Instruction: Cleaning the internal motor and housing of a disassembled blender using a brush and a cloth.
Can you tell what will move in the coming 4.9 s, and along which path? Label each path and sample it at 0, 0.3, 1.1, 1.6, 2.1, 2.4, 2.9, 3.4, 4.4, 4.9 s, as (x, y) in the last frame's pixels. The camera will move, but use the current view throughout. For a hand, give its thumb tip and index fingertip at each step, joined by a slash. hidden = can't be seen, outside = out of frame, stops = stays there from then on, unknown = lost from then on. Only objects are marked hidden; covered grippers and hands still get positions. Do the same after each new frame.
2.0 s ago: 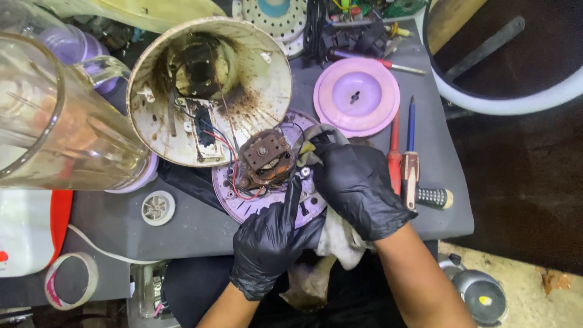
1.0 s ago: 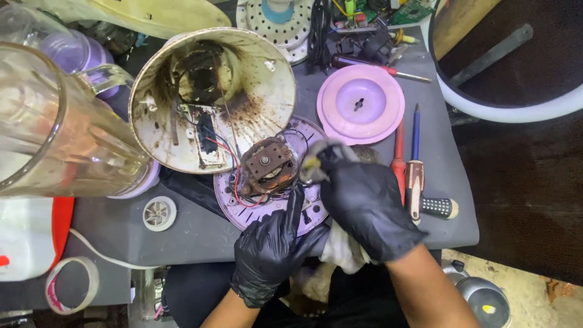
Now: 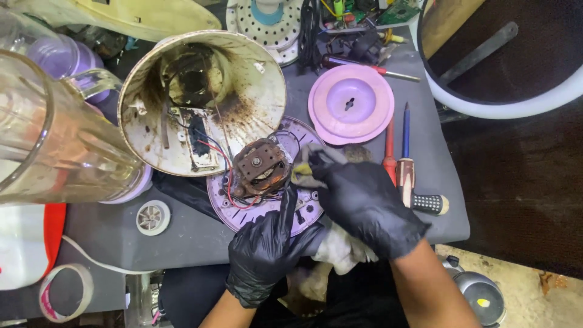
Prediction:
right hand: (326, 188)/(315, 182) (319, 175)/(309, 161) (319, 171)/(314, 166) (319, 169)/(307, 159) (323, 181)/(309, 169) (324, 177)/(312, 174) (320, 173)/(316, 167) (324, 176)/(310, 159) (317, 179)/(304, 172) (318, 172)/(321, 171)

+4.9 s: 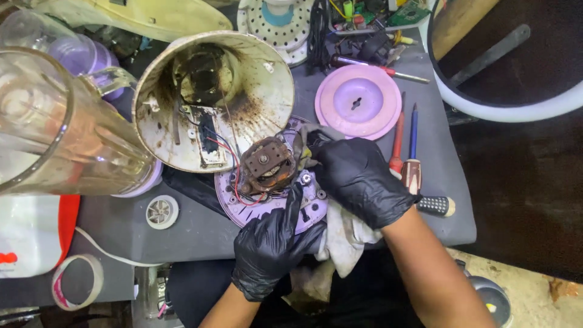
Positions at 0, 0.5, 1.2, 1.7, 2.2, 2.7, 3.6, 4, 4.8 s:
grey-white cleaning cloth: (337, 204) (337, 206) (340, 214) (339, 209) (341, 207) (341, 208) (337, 213) (345, 213) (340, 217)
right hand: (320, 173)/(324, 171) (318, 169)/(317, 164) (311, 178)/(309, 174) (320, 169)/(321, 162) (324, 161)/(328, 168) (334, 170)/(311, 144) (322, 180)/(321, 168) (325, 182)/(327, 171) (314, 191)/(312, 162)

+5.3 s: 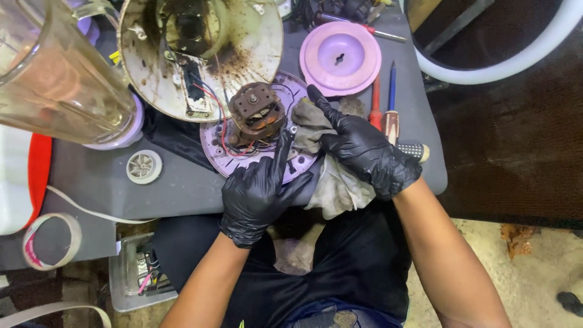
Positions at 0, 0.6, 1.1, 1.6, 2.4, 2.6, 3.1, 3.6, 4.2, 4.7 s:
grey-white cleaning cloth: (330, 160) (330, 161) (330, 165) (334, 161) (328, 162) (337, 159) (304, 164) (303, 163) (320, 155) (318, 171)
left hand: (309, 176)/(286, 135) (308, 175)/(286, 136) (304, 173)/(283, 136) (304, 177)/(286, 140) (306, 177)/(286, 140) (307, 175)/(286, 136) (300, 177)/(285, 147) (299, 176)/(282, 151) (307, 175)/(283, 135) (310, 176)/(282, 135)
right hand: (309, 140)/(307, 102) (316, 142)/(317, 98) (324, 151)/(326, 108) (324, 138)/(319, 98) (308, 146)/(310, 97) (318, 171)/(324, 118) (297, 176)/(316, 124) (301, 171)/(319, 149) (318, 156)/(335, 103) (335, 175)/(339, 116)

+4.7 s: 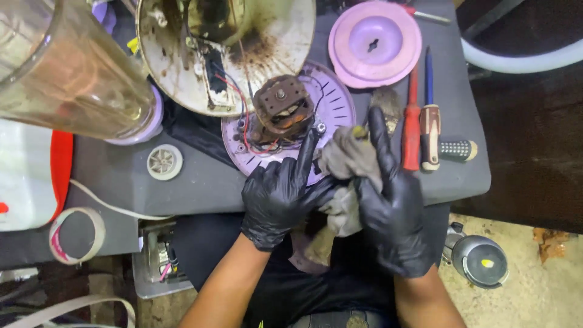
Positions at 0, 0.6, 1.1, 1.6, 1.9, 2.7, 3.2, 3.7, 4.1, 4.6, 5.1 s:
grey-white cleaning cloth: (348, 173) (338, 174) (333, 170) (320, 177) (308, 187) (288, 188) (279, 183) (295, 179) (300, 176) (294, 180) (295, 171)
purple blender base plate with motor: (287, 122) (288, 128) (289, 125) (287, 127) (286, 126) (283, 128) (280, 128) (284, 126) (283, 126) (282, 134) (286, 125)
left hand: (340, 178)/(311, 133) (294, 202)/(291, 172) (293, 195)/(283, 174) (282, 192)/(275, 173) (276, 183)/(269, 175) (267, 181)/(258, 176) (238, 180)/(240, 167) (248, 178)/(246, 171) (245, 185)/(250, 166) (255, 183)/(245, 173) (251, 180)/(251, 168)
right hand: (367, 178)/(376, 114) (342, 173)/(365, 113) (337, 174)/(335, 126) (316, 201)/(321, 161) (311, 196)/(310, 138) (289, 208)/(281, 158) (271, 219)/(263, 185) (287, 206)/(277, 168) (258, 198)/(262, 178) (264, 203)/(283, 199) (285, 202)/(289, 188)

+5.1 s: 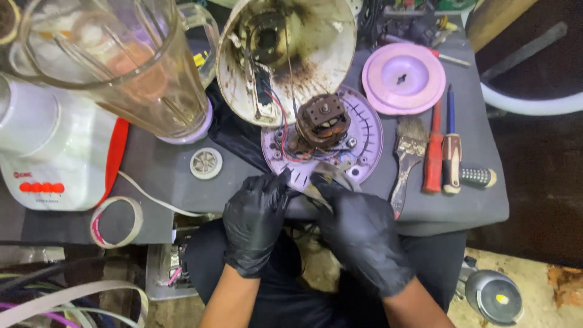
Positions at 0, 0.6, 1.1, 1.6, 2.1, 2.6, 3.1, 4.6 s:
grey-white cleaning cloth: (326, 180) (318, 177) (318, 174) (319, 176) (318, 179) (329, 186) (325, 191) (329, 195)
right hand: (316, 207)/(318, 196) (295, 199)/(312, 197) (290, 190)/(308, 197) (302, 198)/(297, 174) (304, 209)/(307, 199) (299, 209)/(303, 196) (309, 213)/(314, 198) (323, 214)/(327, 197)

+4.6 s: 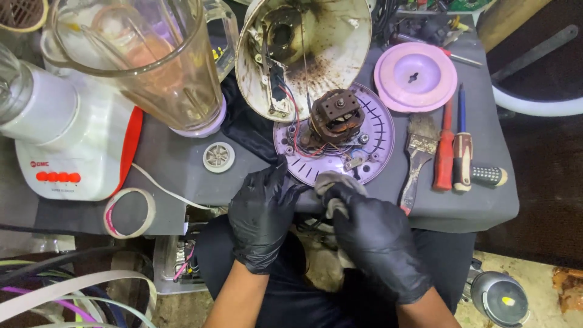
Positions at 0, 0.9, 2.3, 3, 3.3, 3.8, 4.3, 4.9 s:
grey-white cleaning cloth: (335, 191) (333, 190) (367, 194) (329, 186) (336, 196) (357, 198) (357, 201) (360, 195)
left hand: (300, 179)/(286, 163) (302, 184)/(284, 167) (295, 186)/(291, 168) (299, 191)/(306, 175) (287, 195)/(304, 173) (309, 202)/(319, 187) (333, 198)/(318, 188) (331, 198)/(327, 183)
right hand: (330, 210)/(334, 193) (321, 206)/(329, 203) (367, 202)/(363, 182) (322, 203)/(319, 183) (332, 210)/(328, 193) (362, 208)/(357, 180) (356, 209)/(351, 193) (353, 206)/(354, 190)

